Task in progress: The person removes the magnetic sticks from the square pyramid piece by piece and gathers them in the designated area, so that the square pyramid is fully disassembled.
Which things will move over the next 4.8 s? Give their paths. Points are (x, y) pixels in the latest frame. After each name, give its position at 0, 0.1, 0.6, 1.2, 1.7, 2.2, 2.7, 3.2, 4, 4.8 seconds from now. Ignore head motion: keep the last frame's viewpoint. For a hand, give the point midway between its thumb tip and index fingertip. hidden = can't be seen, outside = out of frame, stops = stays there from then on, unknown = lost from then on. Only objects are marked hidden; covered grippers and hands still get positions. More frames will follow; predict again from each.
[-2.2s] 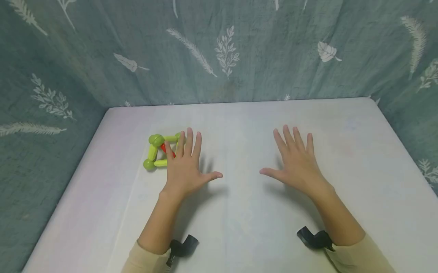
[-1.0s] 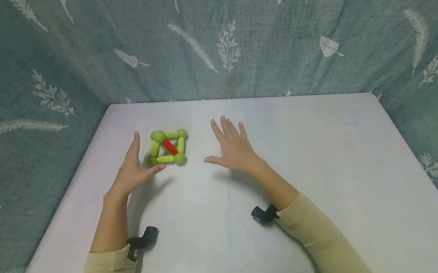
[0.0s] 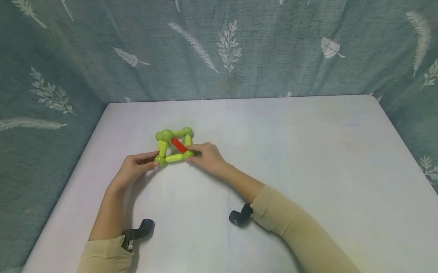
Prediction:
green magnetic stick-and-ball structure: (174, 146) (177, 146) (195, 145) (219, 150) (236, 161) (248, 172) (248, 175) (248, 174) (249, 181) (250, 174)
green magnetic ball: (168, 136) (170, 135) (190, 133) (216, 138) (235, 150) (248, 160) (248, 164) (248, 163) (251, 169) (257, 160)
red magnetic stick: (179, 146) (181, 145) (200, 143) (226, 150) (245, 161) (257, 174) (258, 177) (257, 177) (265, 184) (266, 177)
lime green magnetic stick: (164, 149) (166, 148) (185, 147) (210, 151) (228, 163) (239, 174) (240, 177) (239, 177) (245, 183) (248, 174)
lime green magnetic stick: hidden hidden hidden hidden (226, 148) (238, 158) (238, 160) (238, 162) (239, 167) (239, 162)
left hand: (155, 158) (157, 158) (176, 157) (200, 161) (217, 173) (226, 185) (223, 177) (236, 162) (237, 169) (235, 163)
right hand: (181, 153) (184, 153) (202, 152) (227, 158) (246, 170) (258, 183) (260, 186) (262, 178) (241, 172) (248, 163)

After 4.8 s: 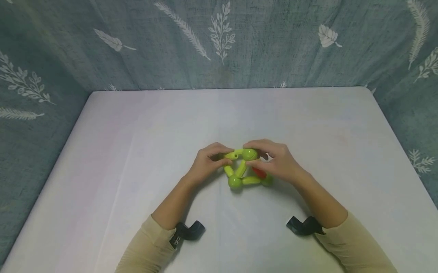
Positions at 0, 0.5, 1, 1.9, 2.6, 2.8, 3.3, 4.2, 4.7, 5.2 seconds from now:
green magnetic stick-and-ball structure: (243, 170) (242, 168) (244, 167) (246, 169) (247, 181) (247, 180) (243, 172) (239, 165) stops
green magnetic ball: (250, 155) (246, 156) (252, 150) (255, 150) (245, 160) (249, 155) (270, 136) (281, 116) stops
red magnetic stick: (259, 172) (257, 173) (254, 173) (258, 172) (259, 172) (260, 172) (255, 160) (249, 152) stops
lime green magnetic stick: hidden hidden hidden hidden hidden (238, 162) (232, 155) (227, 149) stops
lime green magnetic stick: (241, 169) (237, 169) (233, 168) (239, 174) (260, 188) (261, 188) (254, 177) (250, 168) stops
lime green magnetic stick: (231, 156) (231, 152) (233, 152) (234, 157) (239, 185) (240, 185) (233, 176) (230, 170) stops
left hand: (227, 157) (228, 161) (228, 174) (225, 147) (236, 164) (236, 165) (229, 157) (224, 150) stops
right hand: (240, 158) (236, 158) (241, 152) (245, 151) (237, 162) (241, 158) (262, 137) (273, 115) (274, 112) (261, 133)

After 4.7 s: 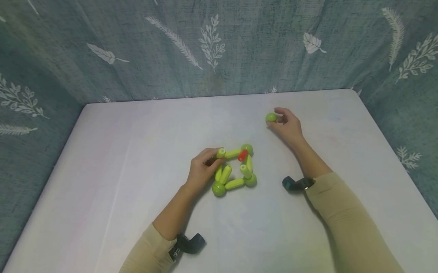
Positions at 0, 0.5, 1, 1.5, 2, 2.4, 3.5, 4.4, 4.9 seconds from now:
green magnetic stick-and-ball structure: (234, 169) (234, 169) (234, 169) (235, 169) (234, 168) (235, 168) (236, 170) (241, 180) (243, 180)
red magnetic stick: (243, 155) (243, 155) (242, 156) (248, 143) (254, 139) (271, 141) (276, 140) stops
lime green magnetic stick: (221, 153) (221, 154) (221, 153) (222, 154) (222, 154) (222, 153) (223, 154) (233, 162) (234, 161)
lime green magnetic stick: (245, 171) (246, 171) (246, 171) (246, 171) (246, 170) (246, 170) (247, 172) (253, 185) (255, 186)
lime green magnetic stick: (225, 174) (226, 174) (226, 174) (226, 174) (227, 174) (226, 174) (227, 175) (232, 183) (234, 184)
left hand: (219, 155) (219, 155) (219, 156) (220, 156) (220, 156) (220, 156) (221, 158) (225, 162) (225, 163)
right hand: (266, 116) (254, 137) (236, 155) (239, 146) (244, 144) (264, 139) (268, 136) (228, 163) (228, 163)

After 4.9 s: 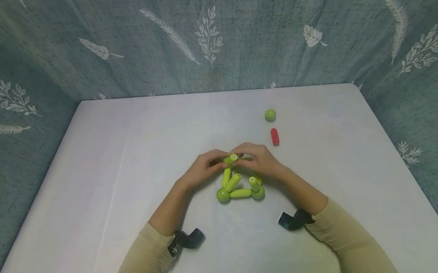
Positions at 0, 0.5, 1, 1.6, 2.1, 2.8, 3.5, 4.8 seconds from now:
green magnetic stick-and-ball structure: (242, 178) (242, 178) (244, 174) (243, 168) (241, 164) stops
lime green magnetic stick: (233, 159) (233, 159) (263, 132) (286, 129) (287, 135) stops
lime green magnetic stick: (254, 184) (254, 183) (257, 178) (258, 166) (255, 161) (257, 162) (256, 160) (269, 139)
lime green magnetic stick: (233, 182) (233, 183) (235, 180) (239, 175) (238, 172) (239, 171) (240, 170) (242, 168)
left hand: (224, 161) (224, 161) (223, 160) (219, 159) (217, 158) (227, 167) (230, 176) (227, 171)
right hand: (226, 160) (229, 158) (258, 128) (280, 124) (281, 131) (281, 129) (251, 166) (260, 140)

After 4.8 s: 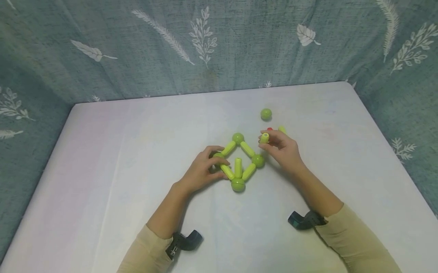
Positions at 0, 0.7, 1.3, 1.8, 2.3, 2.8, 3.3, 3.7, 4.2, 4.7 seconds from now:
green magnetic stick-and-ball structure: (238, 162) (234, 152) (234, 152) (231, 154) (231, 154) (231, 154) (234, 158) (232, 155) (231, 153) (230, 152)
lime green magnetic stick: (264, 139) (295, 125) (292, 133) stops
lime green magnetic stick: (238, 168) (237, 159) (236, 158) (236, 158) (237, 159) (237, 159) (240, 163) (243, 158) stops
left hand: (223, 171) (220, 162) (220, 164) (219, 166) (219, 166) (221, 167) (223, 172) (222, 170) (224, 166) (224, 162)
right hand: (256, 140) (286, 122) (286, 128) (287, 128) (288, 127) (266, 132) (234, 164) (237, 162) stops

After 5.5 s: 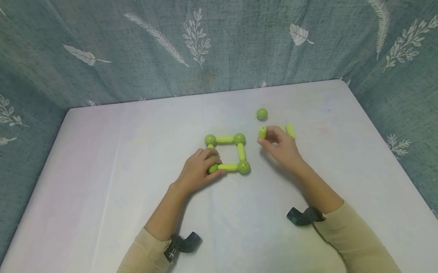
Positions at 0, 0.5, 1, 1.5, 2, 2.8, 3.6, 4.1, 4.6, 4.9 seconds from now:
green magnetic stick-and-ball structure: (227, 153) (228, 152) (228, 152) (232, 158) (234, 181) (236, 184) (242, 176) (228, 170) (217, 159) (219, 157)
lime green magnetic stick: (262, 134) (299, 123) (304, 130) stops
left hand: (217, 168) (216, 165) (215, 165) (216, 170) (216, 173) (226, 170) (242, 181) (230, 186) (227, 172) (226, 172)
right hand: (255, 136) (291, 122) (299, 129) (289, 125) (243, 152) (236, 162) (239, 153) (237, 152) (233, 162) (234, 164)

